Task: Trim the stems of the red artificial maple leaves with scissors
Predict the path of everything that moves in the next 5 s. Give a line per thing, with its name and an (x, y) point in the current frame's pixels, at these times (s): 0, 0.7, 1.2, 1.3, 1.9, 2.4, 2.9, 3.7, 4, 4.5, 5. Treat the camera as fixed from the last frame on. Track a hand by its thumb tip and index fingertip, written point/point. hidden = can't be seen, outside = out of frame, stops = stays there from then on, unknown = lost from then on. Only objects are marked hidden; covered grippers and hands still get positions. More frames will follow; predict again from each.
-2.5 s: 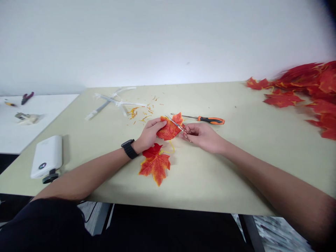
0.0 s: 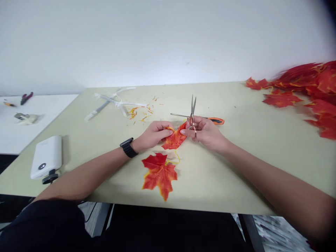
red artificial maple leaf sprig: (168, 153) (167, 140) (164, 142) (163, 142) (161, 141) (161, 142) (161, 143) stops
metal scissors with rose-gold handles: (192, 117) (196, 113) (198, 111) (186, 123) (179, 129) stops
left hand: (175, 132)/(171, 137) (177, 126)/(176, 133) (174, 125)/(169, 132) (174, 125)/(169, 132) (172, 122)/(167, 130) (172, 123)/(168, 130) (174, 124)/(171, 131) stops
right hand: (180, 133)/(189, 129) (181, 127)/(191, 127) (185, 125)/(198, 127) (179, 134)/(194, 134) (184, 140)/(188, 141) (184, 141)/(187, 142) (182, 140)/(187, 142) stops

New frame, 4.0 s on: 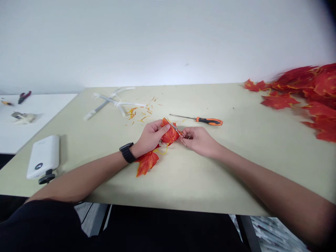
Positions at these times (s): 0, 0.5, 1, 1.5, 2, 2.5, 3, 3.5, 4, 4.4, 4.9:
left hand: (173, 125)/(173, 130) (173, 125)/(172, 130) (173, 125)/(172, 131) (171, 125)/(170, 131) (171, 125)/(172, 130) (171, 126)/(172, 130) (172, 126)/(171, 132) (171, 122)/(169, 130) (170, 125)/(166, 132) stops

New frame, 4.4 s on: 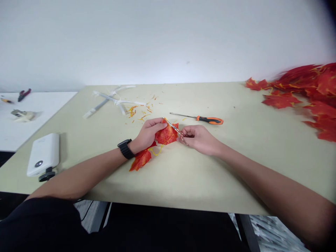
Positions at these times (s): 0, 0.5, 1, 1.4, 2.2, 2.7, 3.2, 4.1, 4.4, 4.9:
red artificial maple leaf sprig: (158, 143) (158, 144) (158, 144) (158, 144) (158, 144) (158, 144) (158, 144) (164, 145) (166, 148) (166, 151)
metal scissors with rose-gold handles: (177, 130) (176, 130) (176, 129) (177, 130) (177, 130) (177, 130) (178, 129) (195, 108) (189, 113) (182, 123)
left hand: (169, 124)/(164, 132) (170, 126)/(165, 133) (170, 124)/(168, 131) (170, 123)/(167, 131) (170, 123)/(167, 130) (170, 123)/(166, 130) (169, 123)/(167, 130) (177, 137)/(172, 134) (180, 142)/(174, 140) (180, 147)/(177, 136)
right hand: (180, 141)/(188, 140) (181, 140)/(188, 141) (180, 139)/(188, 140) (179, 139)/(189, 140) (180, 139)/(188, 141) (180, 138)/(188, 142) (181, 136)/(189, 142) (188, 116)/(195, 128) (183, 122)/(191, 131) (178, 135)/(186, 139)

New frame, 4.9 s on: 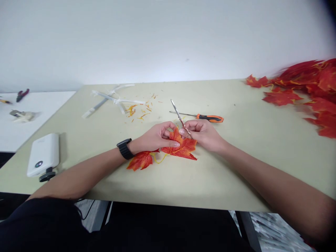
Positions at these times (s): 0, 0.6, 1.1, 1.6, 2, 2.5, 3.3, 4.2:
red artificial maple leaf sprig: (166, 150) (170, 143) (177, 134) (180, 128) (156, 113) (165, 110) (168, 112) (160, 142)
metal scissors with rose-gold handles: (182, 121) (189, 113) (205, 95) (215, 87) (219, 89) (199, 105) (194, 113) (183, 122)
left hand: (180, 145)/(177, 135) (176, 146)/(175, 138) (172, 142)/(173, 145) (174, 130)/(168, 137) (147, 102)/(148, 113) (163, 105)/(157, 113) (162, 110)/(163, 114) (172, 126)/(173, 124)
right hand: (178, 133)/(186, 137) (183, 128)/(191, 131) (194, 113)/(201, 117) (200, 105)/(206, 111) (205, 99)/(204, 110) (189, 115)/(186, 119) (183, 120)/(184, 125) (179, 129)/(182, 132)

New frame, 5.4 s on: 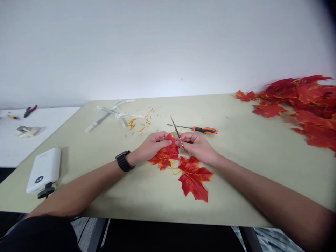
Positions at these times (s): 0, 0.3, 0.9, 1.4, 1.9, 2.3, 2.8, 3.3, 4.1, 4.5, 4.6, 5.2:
metal scissors with rose-gold handles: (179, 137) (179, 133) (174, 141) stops
left hand: (175, 141)/(172, 145) (170, 138)/(166, 144) (166, 135)/(165, 141) (164, 134)/(163, 139) (163, 133)/(163, 138) (164, 134)/(163, 140) (164, 134)/(165, 139) stops
right hand: (175, 143)/(181, 147) (175, 142)/(184, 146) (175, 149)/(184, 150) (176, 149)/(185, 150) (177, 149)/(184, 150) stops

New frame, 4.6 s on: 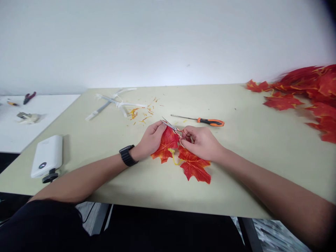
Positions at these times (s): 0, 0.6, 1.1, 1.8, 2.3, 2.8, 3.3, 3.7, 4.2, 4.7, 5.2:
red artificial maple leaf sprig: (180, 154) (180, 153) (180, 153) (185, 159) (186, 157) (187, 156) (186, 156) (183, 151) (178, 141) (179, 145) (180, 148)
metal scissors with rose-gold handles: (176, 130) (176, 130) (178, 128) (180, 123) (183, 122) (182, 124) (182, 125) (182, 122) (188, 119) (186, 128) (187, 131)
left hand: (170, 123)/(171, 130) (168, 123)/(170, 131) (168, 123)/(167, 132) (174, 131)/(170, 137) (178, 137)/(177, 134) (177, 137)/(173, 143) (176, 135)/(173, 141) (172, 129)/(168, 136) (170, 123)/(164, 127) (173, 125)/(168, 131) (175, 128)/(171, 134)
right hand: (183, 141)/(188, 142) (183, 140)/(190, 143) (184, 137)/(189, 142) (178, 139)/(181, 140) (179, 136)/(182, 137) (179, 136)/(181, 137) (179, 136)/(183, 138) (180, 132)/(191, 137) (187, 129)/(198, 132) (189, 136)/(199, 136) (192, 139)/(197, 139)

